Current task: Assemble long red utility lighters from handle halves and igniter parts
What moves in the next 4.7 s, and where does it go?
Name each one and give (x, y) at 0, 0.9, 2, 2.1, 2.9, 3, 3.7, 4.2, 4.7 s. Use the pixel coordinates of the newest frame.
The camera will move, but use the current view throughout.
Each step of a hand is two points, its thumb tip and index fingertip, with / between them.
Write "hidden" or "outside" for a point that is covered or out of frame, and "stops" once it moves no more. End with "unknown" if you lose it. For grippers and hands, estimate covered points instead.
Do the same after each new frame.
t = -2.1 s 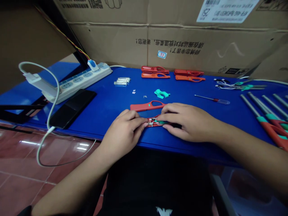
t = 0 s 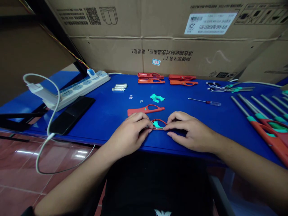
left hand: (150, 129)/(154, 130) (150, 129)/(156, 128) (149, 129)/(154, 130) (150, 130)/(154, 131) (147, 129)/(155, 124) (142, 126)/(148, 120) (147, 125)/(153, 119) (153, 123)/(161, 121) (150, 122)/(161, 120)
right hand: (170, 133)/(163, 132) (170, 133)/(162, 131) (170, 131)/(165, 131) (170, 130)/(165, 130) (170, 130)/(165, 130) (170, 130)/(165, 130) (170, 128)/(164, 126) (157, 125)/(159, 128) (156, 125)/(162, 130)

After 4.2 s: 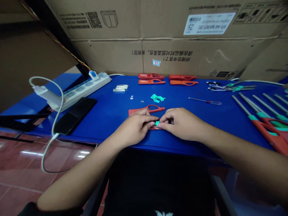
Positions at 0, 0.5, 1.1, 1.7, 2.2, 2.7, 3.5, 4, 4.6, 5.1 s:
red lighter body with metal tube: (157, 125) (156, 125) (160, 125) (162, 126) (163, 125) (161, 126) (159, 125) (158, 125) (160, 125) (159, 123)
red handle cover half: (147, 110) (147, 110) (146, 110) (152, 121) (154, 123) (153, 125) (153, 125) (153, 123) (156, 123) (155, 122)
left hand: (154, 122)/(162, 121) (151, 122)/(161, 120) (139, 116)/(139, 108) (142, 127)/(148, 117) (144, 130)/(151, 122) (147, 132)/(151, 125) (150, 130)/(152, 124) (148, 129)/(153, 124) (156, 127)/(153, 122) (153, 127)/(151, 121)
right hand: (157, 124)/(159, 127) (156, 125)/(163, 129) (170, 105)/(166, 103) (175, 125)/(173, 123) (164, 129)/(157, 119) (162, 130)/(157, 122) (162, 129)/(160, 122) (164, 128)/(158, 123) (162, 127)/(161, 125) (163, 126)/(164, 122)

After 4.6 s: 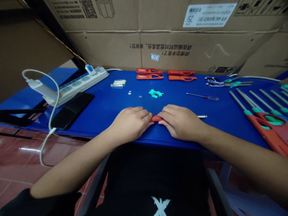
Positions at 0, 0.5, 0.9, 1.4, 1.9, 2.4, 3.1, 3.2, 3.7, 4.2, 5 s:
red lighter body with metal tube: (158, 119) (157, 118) (158, 117) (158, 116) (158, 118) (159, 118) (165, 119) (165, 119) (164, 119) (164, 122) (161, 122)
left hand: (154, 122)/(151, 117) (151, 121)/(149, 116) (154, 121)/(149, 117) (151, 119)/(147, 116) (151, 119)/(150, 118) (160, 122)/(157, 115) (160, 120)/(159, 115) (159, 120)/(158, 115) (161, 118)/(158, 115) (158, 119)/(158, 115) (158, 130)/(144, 128)
right hand: (160, 122)/(159, 120) (161, 121)/(162, 117) (161, 119)/(160, 116) (163, 117)/(164, 115) (160, 120)/(161, 119) (166, 119)/(161, 116) (187, 121)/(181, 112) (182, 122)/(178, 118) (168, 120)/(167, 120) (164, 124)/(166, 126) (161, 124)/(157, 115)

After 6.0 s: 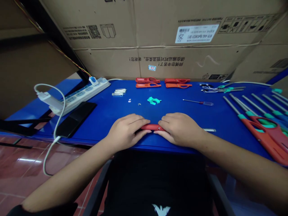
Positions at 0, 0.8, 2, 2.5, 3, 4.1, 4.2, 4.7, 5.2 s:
red lighter body with metal tube: (159, 128) (160, 125) (158, 131) (158, 132) (157, 133) (158, 120) stops
red handle cover half: (151, 127) (152, 124) (151, 132) (151, 132) (152, 132) (153, 120) stops
tiny screw: (139, 104) (139, 104) (139, 104) (139, 104) (139, 104) (139, 104) (139, 104) (140, 105) (142, 111)
left hand: (150, 132)/(150, 123) (146, 126)/(147, 127) (145, 137)/(148, 129) (146, 139)/(149, 128) (147, 139)/(148, 128) (147, 128)/(150, 119) (142, 122)/(145, 116) (140, 105)/(138, 103) (142, 111)/(140, 110)
right hand: (155, 132)/(161, 129) (158, 129)/(158, 123) (155, 136)/(156, 131) (158, 139)/(155, 128) (160, 138)/(156, 127) (156, 124)/(155, 119) stops

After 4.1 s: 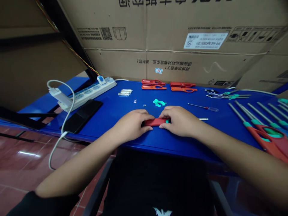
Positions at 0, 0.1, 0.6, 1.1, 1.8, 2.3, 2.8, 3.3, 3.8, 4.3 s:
red lighter body with metal tube: (163, 122) (164, 122) (163, 122) (164, 122) (164, 122) (164, 123) (164, 122) (163, 123) (165, 124) (177, 144)
red handle cover half: (158, 122) (157, 122) (158, 121) (157, 122) (158, 121) (158, 122) (158, 122) (158, 123) (159, 124) (171, 146)
tiny screw: (144, 106) (144, 106) (145, 106) (148, 112) (146, 119) hidden hidden hidden hidden hidden
left hand: (152, 129)/(155, 121) (148, 123)/(151, 117) (145, 107)/(143, 105) (148, 113)/(146, 112) (145, 120)/(146, 121) (146, 124)/(148, 124) (144, 126)/(149, 122) (143, 126)/(150, 120) (143, 132)/(151, 129) (157, 134)/(185, 132)
right hand: (161, 126)/(160, 121) (160, 126)/(160, 121) (161, 126)/(160, 121) (160, 126)/(159, 121) (161, 126)/(160, 121) (160, 125)/(160, 121) (160, 125)/(160, 121) (160, 126)/(160, 121) (162, 127)/(161, 123) (182, 149)/(175, 144)

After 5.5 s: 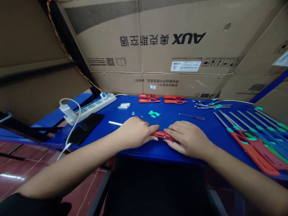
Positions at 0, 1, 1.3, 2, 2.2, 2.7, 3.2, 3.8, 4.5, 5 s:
red lighter body with metal tube: (157, 134) (151, 139) stops
red handle cover half: (162, 134) (158, 139) (160, 139) stops
small screwdriver: (194, 117) (192, 114) (179, 126) (174, 128) (174, 128) (174, 129) (168, 129) stops
left hand: (157, 139)/(157, 128) (159, 141)/(162, 135) stops
right hand: (168, 140)/(165, 133) (195, 116)/(195, 116) (189, 124)/(180, 127) (183, 124)/(176, 128) (185, 124)/(177, 129) (178, 127)/(179, 130) (166, 127)/(173, 126) (165, 126)/(172, 123) (167, 129)/(179, 124) (163, 124)/(177, 120)

